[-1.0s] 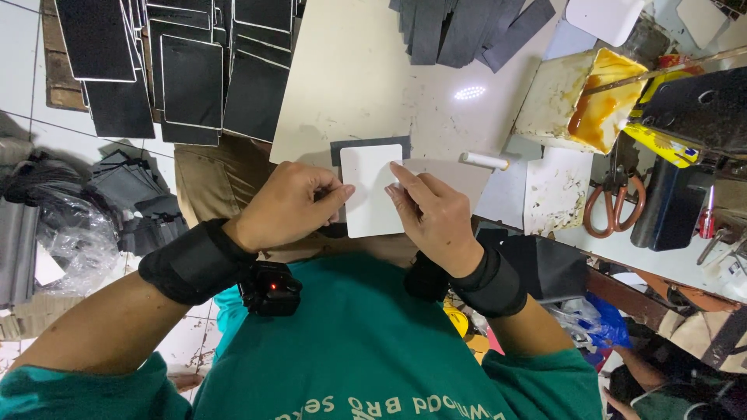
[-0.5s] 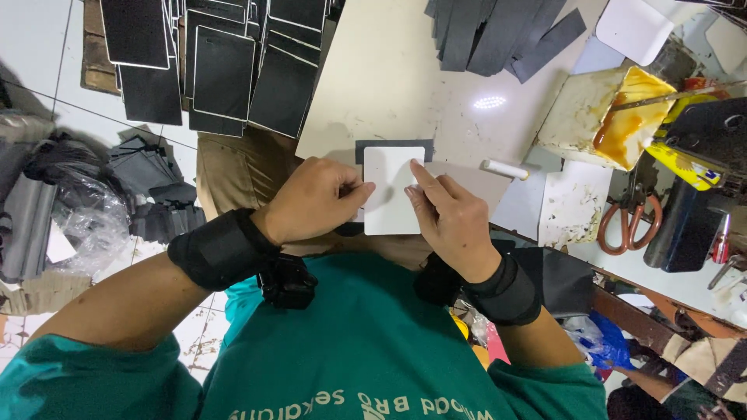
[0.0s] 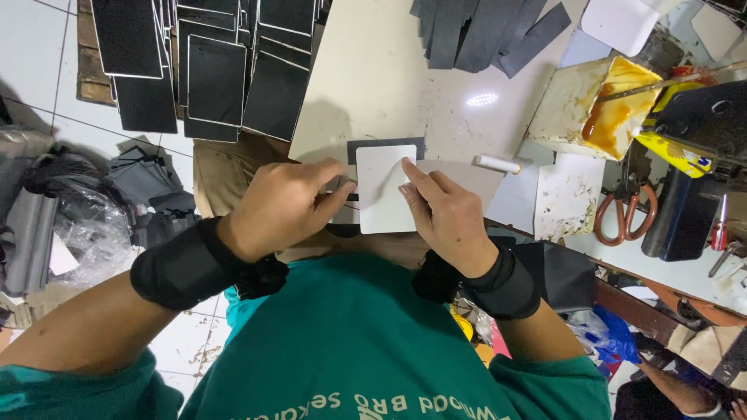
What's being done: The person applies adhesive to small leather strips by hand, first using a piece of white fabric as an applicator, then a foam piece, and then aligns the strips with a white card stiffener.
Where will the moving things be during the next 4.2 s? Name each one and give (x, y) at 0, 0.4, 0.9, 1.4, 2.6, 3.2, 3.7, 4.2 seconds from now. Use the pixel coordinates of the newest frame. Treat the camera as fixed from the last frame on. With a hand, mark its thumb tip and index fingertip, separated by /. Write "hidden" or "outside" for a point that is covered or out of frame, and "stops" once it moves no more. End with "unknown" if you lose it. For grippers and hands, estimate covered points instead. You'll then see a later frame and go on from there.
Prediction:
white card stiffener: (386, 189) (387, 189) (386, 188) (401, 167) hidden hidden hidden hidden
dark grey leather piece: (386, 142) (386, 142) (386, 142) (405, 119) hidden hidden hidden hidden
small white cylindrical stick: (497, 165) (497, 165) (497, 165) (497, 165) (497, 165) (505, 152) (549, 170) (604, 191)
left hand: (350, 189)/(338, 184) (363, 197)/(365, 158) (376, 202)/(385, 159) (369, 209)/(376, 167) outside (381, 125)/(384, 104) (420, 186)/(446, 138) (416, 131)/(417, 122)
right hand: (403, 190)/(404, 160) (403, 190)/(404, 162) (403, 191)/(405, 153) (417, 177)/(430, 132) (461, 166)/(473, 178) (497, 161)/(503, 136) (535, 162)/(543, 134) (582, 180)/(609, 160)

